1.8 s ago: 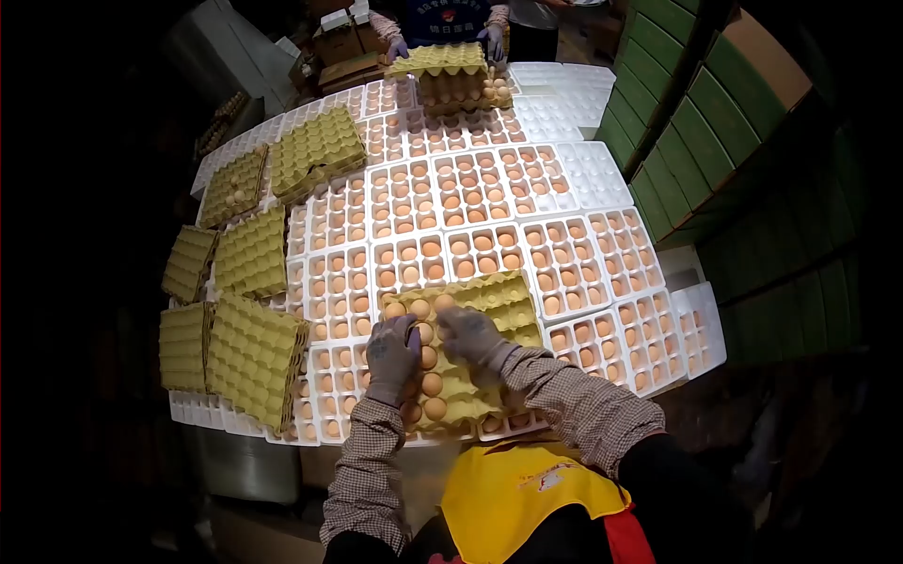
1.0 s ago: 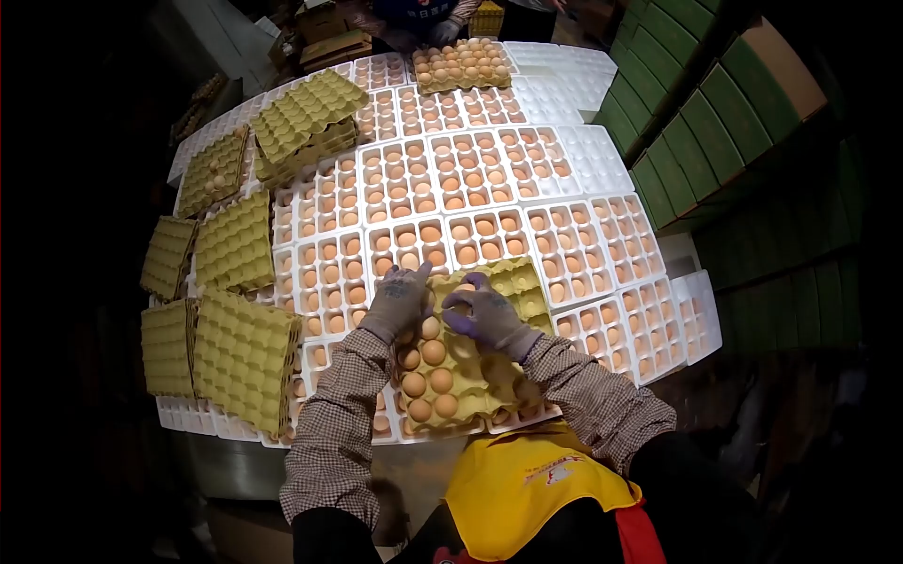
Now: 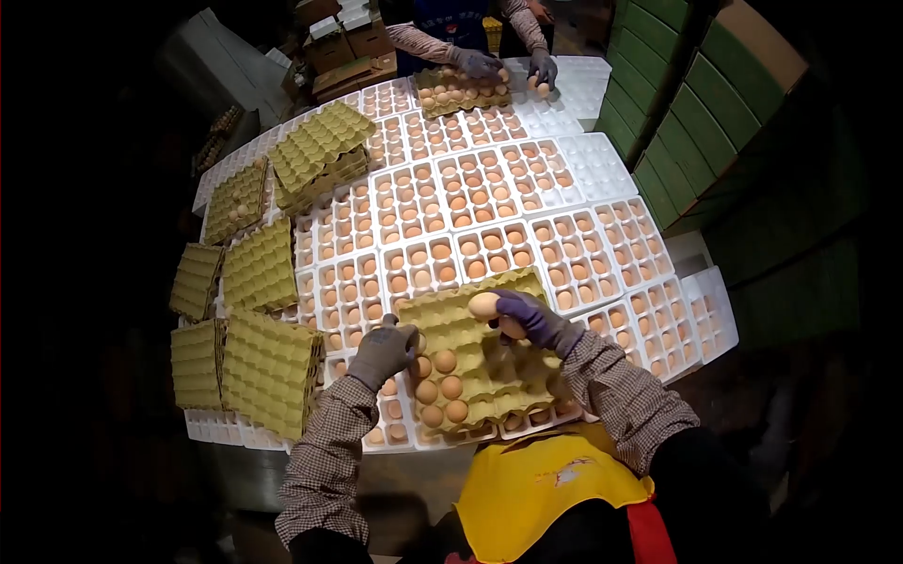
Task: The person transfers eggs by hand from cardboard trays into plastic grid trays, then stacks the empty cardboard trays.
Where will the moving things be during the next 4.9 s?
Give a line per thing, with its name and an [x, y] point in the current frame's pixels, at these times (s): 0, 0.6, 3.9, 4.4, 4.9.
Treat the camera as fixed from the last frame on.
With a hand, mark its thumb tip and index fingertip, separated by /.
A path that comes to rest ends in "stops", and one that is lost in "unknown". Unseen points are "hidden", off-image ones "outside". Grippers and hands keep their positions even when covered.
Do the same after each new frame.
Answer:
handful of brown eggs: [494, 313] [746, 341] hidden hidden hidden
handful of brown eggs: [416, 343] [453, 340] hidden hidden hidden
purple and grey work glove: [384, 351] [438, 329] hidden hidden hidden
left hand: [414, 348]/[413, 334] [463, 331]/[459, 303] unknown
right hand: [497, 310]/[482, 307] [750, 332]/[741, 331] unknown

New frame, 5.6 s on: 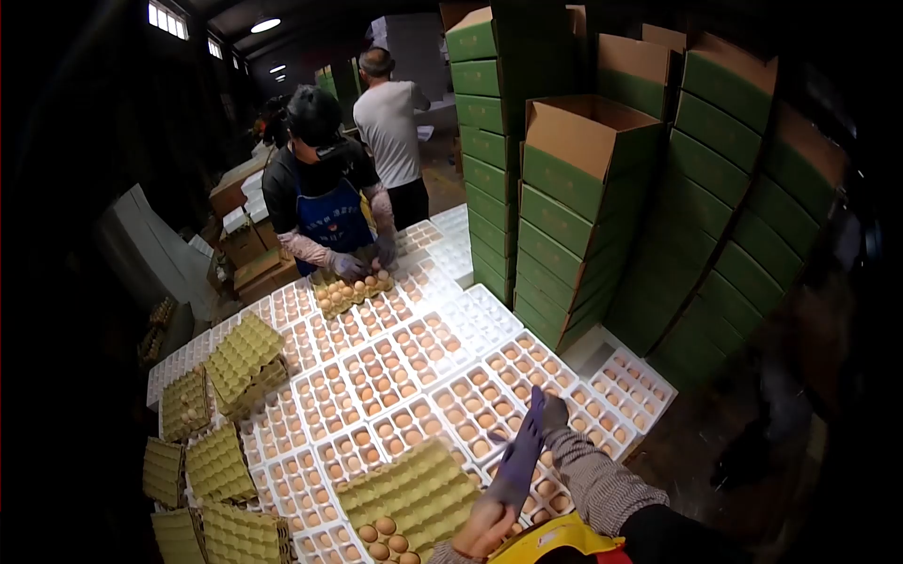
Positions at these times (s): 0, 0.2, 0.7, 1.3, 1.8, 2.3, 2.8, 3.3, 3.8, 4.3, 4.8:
purple and grey work glove: [519, 454] [567, 399] [565, 448] [556, 457] [551, 455] [540, 442] [525, 434] [501, 452] [528, 460] [516, 465] [453, 441]
left hand: [514, 481]/[521, 467] [390, 509]/[392, 492] [397, 519]/[398, 509] [381, 521]/[388, 512] [380, 511]/[391, 505] [302, 447]/[321, 437] [501, 457]/[525, 456] [493, 450]/[499, 445] [518, 464]/[514, 458] [506, 465]/[503, 473] [427, 428]/[456, 409]
right hand: [538, 389]/[540, 401] [566, 374]/[569, 385] [556, 421]/[557, 425] [553, 417]/[552, 436] [549, 421]/[548, 427] [553, 393]/[548, 417] [543, 393]/[544, 415] [532, 433]/[544, 428] [527, 456]/[524, 453] [516, 466]/[523, 454] [439, 505]/[429, 488]

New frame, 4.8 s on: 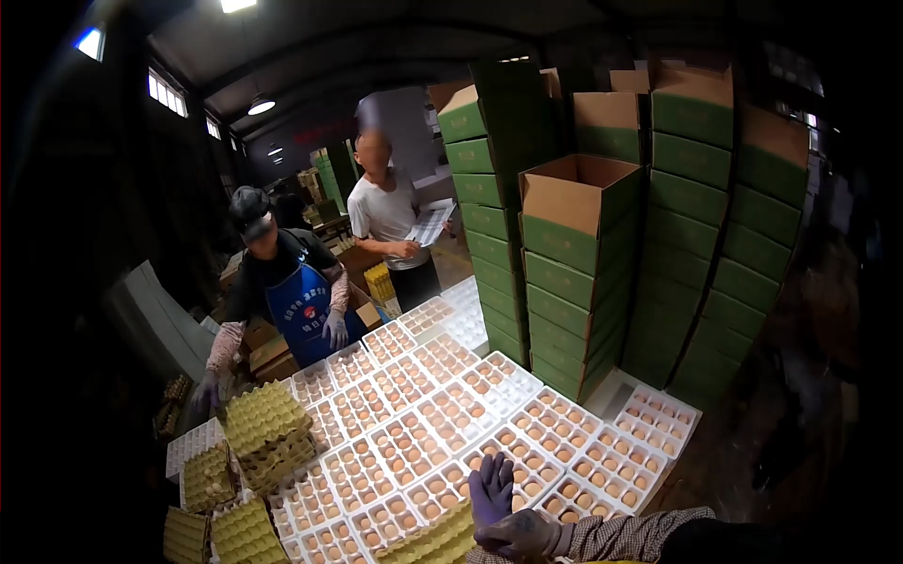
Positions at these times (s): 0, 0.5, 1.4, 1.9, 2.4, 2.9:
purple and grey work glove: [491, 493] [461, 497] [476, 490] [534, 502] [539, 509] [510, 487]
left hand: [465, 485]/[489, 465] [449, 483]/[470, 463] [452, 484]/[461, 464] [557, 485]/[555, 471] [579, 493]/[578, 479] [527, 471]/[517, 453]
right hand: [485, 552]/[472, 539] [481, 536]/[481, 528] [487, 538]/[488, 529] [523, 513]/[527, 501] [519, 518]/[507, 513] [512, 489]/[517, 496]

